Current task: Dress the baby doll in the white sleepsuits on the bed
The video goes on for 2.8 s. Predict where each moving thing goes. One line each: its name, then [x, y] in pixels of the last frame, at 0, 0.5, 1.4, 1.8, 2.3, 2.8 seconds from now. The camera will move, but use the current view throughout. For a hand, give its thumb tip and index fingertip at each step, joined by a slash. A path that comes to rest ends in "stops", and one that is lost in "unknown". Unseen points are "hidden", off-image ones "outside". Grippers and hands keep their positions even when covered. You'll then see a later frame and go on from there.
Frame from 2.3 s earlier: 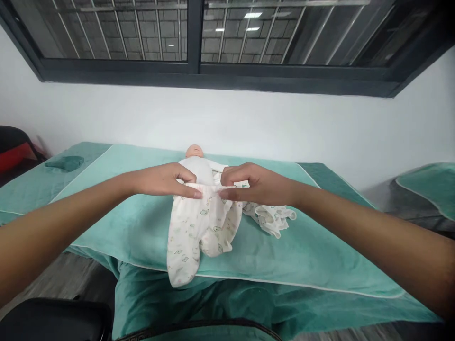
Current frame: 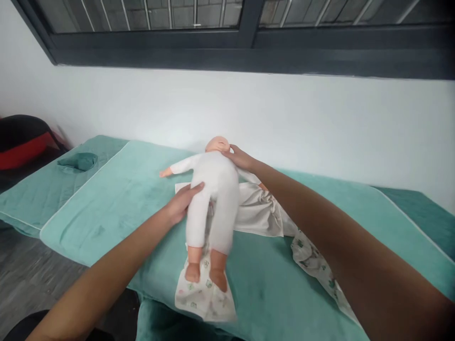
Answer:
baby doll with white cloth body: [214, 182] [169, 174] [170, 178] stops
white baby pants with small pale print: [205, 289] [205, 289] [237, 255] [245, 334] outside outside
white baby top with small pale print: [255, 210] [255, 210] [236, 212] [227, 230] [177, 296] outside
left hand: [207, 184]/[210, 189] [160, 183]/[162, 178] [222, 217]/[230, 203] [235, 263]/[229, 230] [156, 321]/[155, 303] outside
right hand: [221, 152]/[225, 147] [182, 155]/[189, 148] [262, 250]/[264, 236] unknown

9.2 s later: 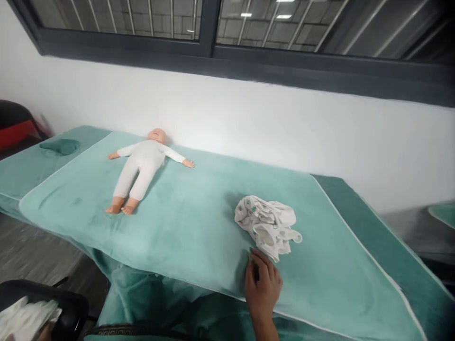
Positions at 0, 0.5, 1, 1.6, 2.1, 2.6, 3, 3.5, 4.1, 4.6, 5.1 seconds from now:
white baby pants with small pale print: outside [7, 335] stops
white baby top with teal print: [266, 221] [266, 221] [286, 215] [197, 196] [199, 198] [204, 209] [196, 209] [177, 202] [193, 200] [204, 201] [195, 207]
white baby pants with teal print: hidden hidden hidden [276, 225] [271, 220] [270, 229] [253, 235] [318, 261] stops
right hand: [251, 265]/[249, 253] [245, 243]/[243, 228] [293, 229]/[292, 222] [217, 193]/[213, 190] [274, 217]/[273, 212] [234, 207]/[237, 194] [264, 234]/[261, 222] unknown

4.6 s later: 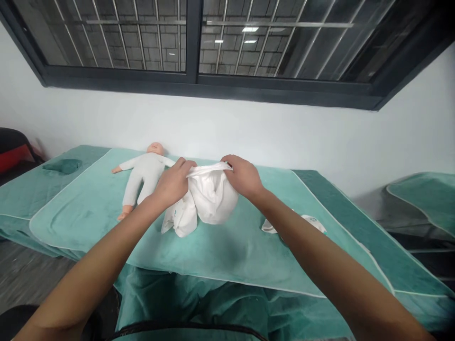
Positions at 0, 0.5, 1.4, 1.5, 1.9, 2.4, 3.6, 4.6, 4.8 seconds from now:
white baby top with teal print: [208, 194] [201, 197] [209, 197] [210, 198] [209, 199] [206, 206] [205, 200] [207, 202] [207, 203]
left hand: [181, 178]/[195, 168] [194, 177]/[205, 174] [179, 171]/[180, 179] [180, 170]/[181, 178] [177, 173]/[176, 183] [196, 190]/[199, 188] [186, 218]/[186, 216] [183, 214]/[180, 219] [182, 214]/[181, 219]
right hand: [229, 167]/[221, 162] [209, 190]/[203, 182] [254, 180]/[247, 178] [256, 179]/[249, 178] [248, 181]/[251, 186] [212, 191]/[212, 188] [222, 220]/[225, 217] [258, 193]/[259, 187] [254, 197]/[255, 186]

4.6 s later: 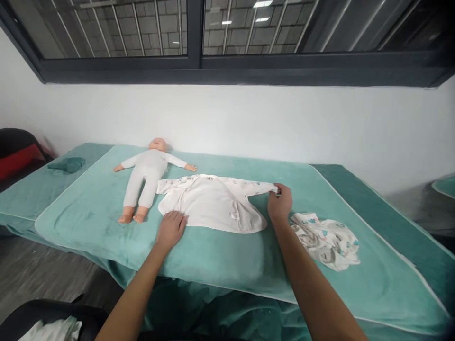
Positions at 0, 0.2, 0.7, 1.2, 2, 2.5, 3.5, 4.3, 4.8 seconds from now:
baby doll with white cloth body: [151, 166] [151, 166] [151, 166] [149, 167] [189, 179] [211, 193] [215, 188] stops
white baby top with teal print: [213, 203] [213, 204] [201, 208] [201, 208] [201, 208] [201, 208] [186, 203] [192, 199] [192, 197]
left hand: [186, 218]/[183, 223] [185, 217]/[183, 223] [145, 199]/[147, 194] [139, 177]/[140, 174] [183, 190]/[181, 181] unknown
right hand: [271, 194]/[272, 187] [266, 198]/[267, 186] [207, 177]/[207, 174] [157, 150]/[167, 149] [195, 153]/[204, 148] [205, 167]/[208, 160] [183, 182]/[183, 178] [197, 177]/[193, 176] [236, 190]/[235, 189]

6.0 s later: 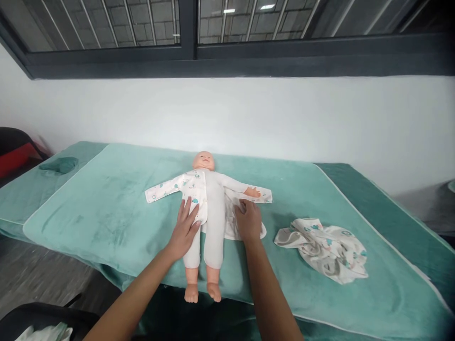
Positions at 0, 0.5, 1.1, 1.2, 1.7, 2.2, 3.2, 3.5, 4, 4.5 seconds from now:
baby doll with white cloth body: [205, 197] [201, 195] [201, 188] [199, 188] [197, 191] [202, 198] [193, 201] stops
white baby top with teal print: [198, 197] [209, 204] [229, 209] [229, 210] [228, 214] [220, 197] [190, 199] [195, 202] [198, 199] [198, 199]
left hand: [197, 222]/[199, 204] [228, 189]/[235, 182] [229, 182]/[236, 176] [225, 184]/[232, 182] [233, 190]/[235, 180] [214, 169]/[219, 167] [173, 206]/[176, 213] [173, 211]/[176, 214] [163, 198]/[160, 194] [151, 186]/[147, 182]
right hand: [237, 206]/[237, 201] [238, 194]/[238, 196] [259, 188]/[258, 194] [263, 187]/[261, 192] [260, 200]/[253, 188] [263, 219]/[244, 197] [205, 206]/[211, 209] [211, 200]/[213, 206] [231, 209]/[231, 212] [237, 197]/[237, 198]

